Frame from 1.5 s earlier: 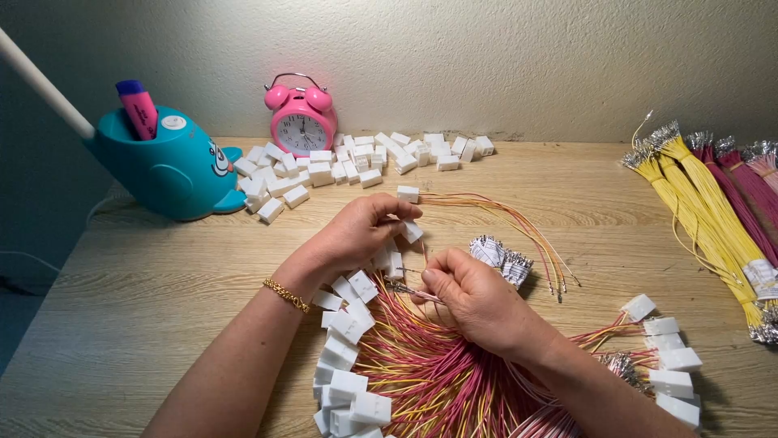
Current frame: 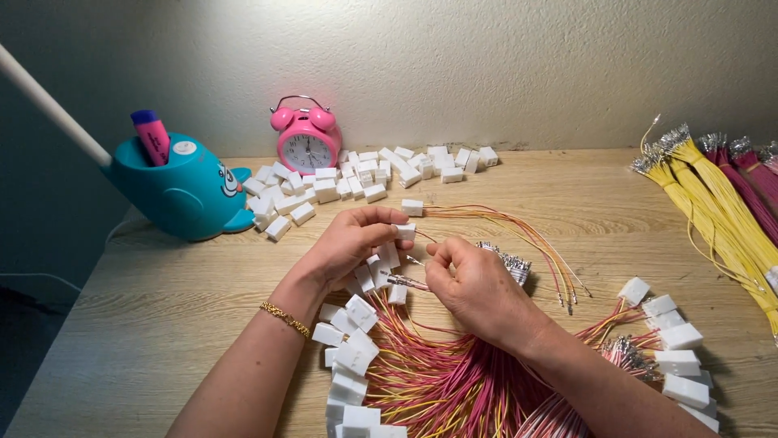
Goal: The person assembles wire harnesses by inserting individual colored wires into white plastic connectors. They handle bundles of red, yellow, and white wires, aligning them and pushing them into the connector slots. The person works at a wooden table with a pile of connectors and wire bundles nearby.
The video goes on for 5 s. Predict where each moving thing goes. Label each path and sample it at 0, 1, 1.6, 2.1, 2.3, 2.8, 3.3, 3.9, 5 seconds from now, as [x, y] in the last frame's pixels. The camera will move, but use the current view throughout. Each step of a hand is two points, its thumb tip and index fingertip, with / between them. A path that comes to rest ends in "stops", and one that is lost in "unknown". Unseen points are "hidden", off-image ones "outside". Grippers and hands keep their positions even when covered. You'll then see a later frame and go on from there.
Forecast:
single pink-white wire: [433, 269] [448, 247] [445, 249] [446, 247] [445, 245] [443, 250] [442, 254] [439, 265] [441, 261]
left hand: [400, 234]/[408, 220] [406, 232]/[415, 213] [403, 238]/[414, 213] [403, 243]/[416, 217] [405, 248]/[417, 219] [405, 252]/[416, 224] [407, 249]/[418, 224] [408, 251]/[420, 226] [408, 238]/[419, 225]
right hand: [427, 267]/[441, 280] [449, 247]/[448, 252] stops

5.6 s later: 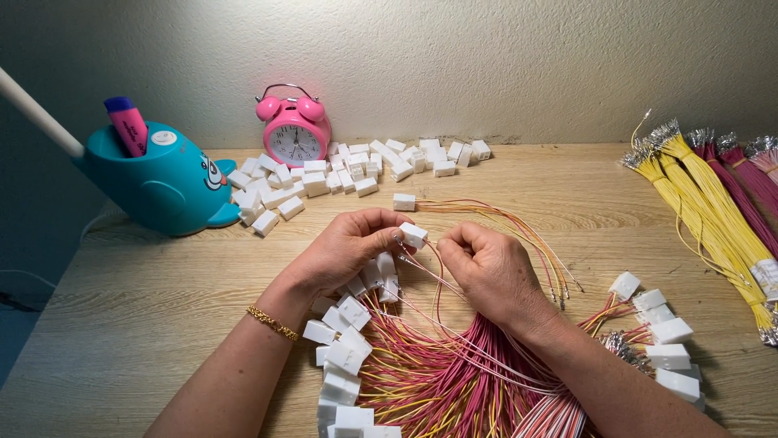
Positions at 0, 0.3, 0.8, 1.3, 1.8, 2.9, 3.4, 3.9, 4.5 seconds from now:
left hand: [406, 234]/[415, 225] [403, 230]/[413, 225] [401, 229]/[416, 229] [402, 230]/[415, 230] [403, 228]/[416, 229] [399, 236]/[417, 216] [410, 249]/[413, 234] stops

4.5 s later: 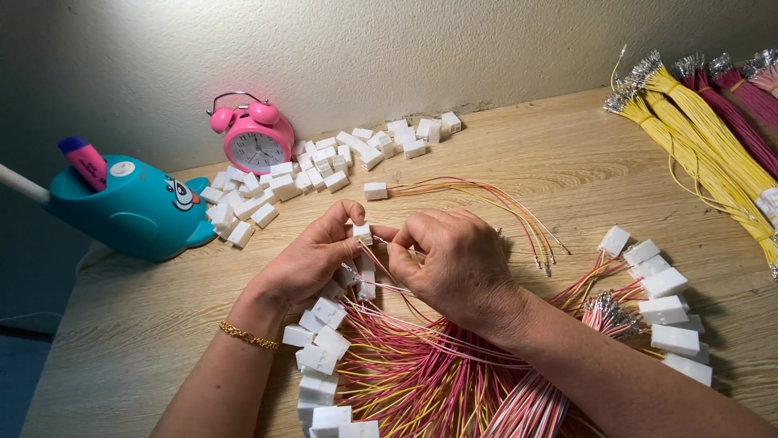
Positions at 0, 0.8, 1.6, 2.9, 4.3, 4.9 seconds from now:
left hand: [374, 244]/[365, 226] [375, 252]/[367, 233] [379, 252]/[372, 228] [390, 262]/[373, 234] [382, 266]/[381, 236] [379, 264]/[383, 236]

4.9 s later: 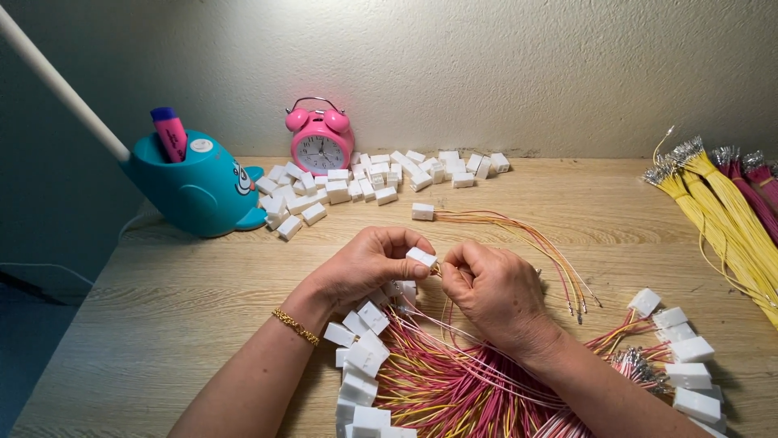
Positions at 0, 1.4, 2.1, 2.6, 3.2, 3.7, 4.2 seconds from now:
left hand: [435, 282]/[438, 255] [434, 276]/[441, 258] [434, 274]/[440, 256] [432, 274]/[440, 255] [421, 258]/[430, 240] [419, 259]/[433, 246] [425, 269]/[439, 251]

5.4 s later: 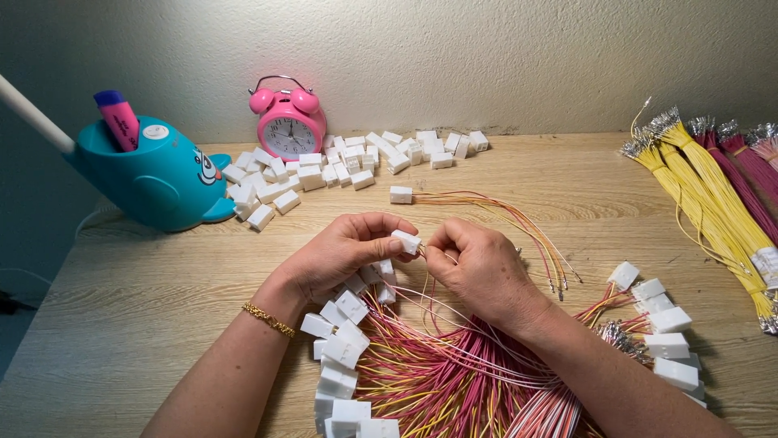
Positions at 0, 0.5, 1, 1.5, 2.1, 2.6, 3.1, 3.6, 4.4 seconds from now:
single pink-white wire: [430, 254] [430, 257] [427, 258] [429, 258] [430, 261] [430, 261] [436, 251] [443, 262] [444, 291]
bundle of pink-white wires: [552, 406] [552, 406] [552, 406] [552, 406] [552, 406] [552, 406] [552, 406] [552, 406] outside
left hand: [409, 254]/[422, 235] [411, 259]/[421, 240] [410, 261]/[421, 244] [410, 261]/[423, 242] [409, 264]/[422, 245] [409, 257]/[420, 240] [401, 241]/[414, 206] [404, 235]/[413, 224] [403, 229]/[412, 232]
right hand: [428, 251]/[434, 258] [428, 249]/[437, 256] [421, 253]/[431, 259] [428, 251]/[434, 258] [426, 248]/[429, 254] [428, 251]/[431, 256] [432, 239]/[429, 244] [443, 244]/[432, 233] [519, 364]/[520, 334]

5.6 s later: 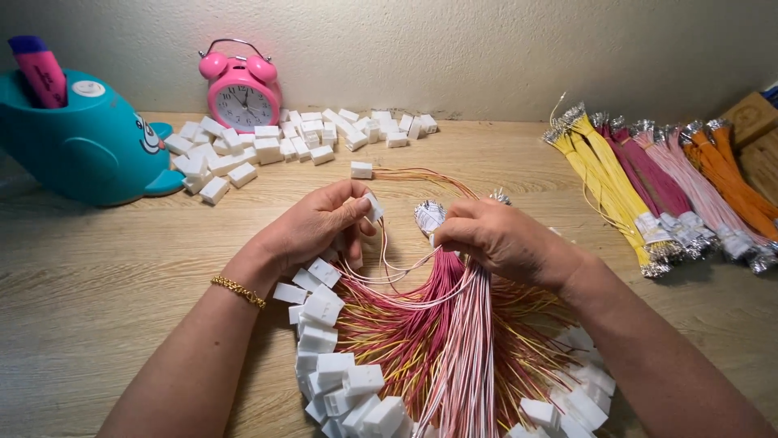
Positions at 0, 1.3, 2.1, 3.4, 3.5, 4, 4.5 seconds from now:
single pink-white wire: [397, 268] [399, 270] [409, 264] [380, 239] [379, 236] [377, 233] [393, 275]
bundle of pink-white wires: [468, 335] [471, 352] [473, 330] stops
single pink-white wire: hidden hidden hidden [406, 303] [404, 298] [405, 299] [400, 244]
left hand: [370, 201]/[379, 209] [372, 203]/[378, 210] [358, 200]/[371, 184] [335, 226]/[375, 213] [334, 225]/[376, 213] [330, 224]/[373, 211] [338, 224]/[373, 211]
right hand: [438, 245]/[435, 246] [437, 258]/[432, 264] [382, 224]/[387, 193] [372, 277]/[383, 283] [366, 271]/[371, 281] [364, 272]/[371, 283] [385, 230]/[373, 222]

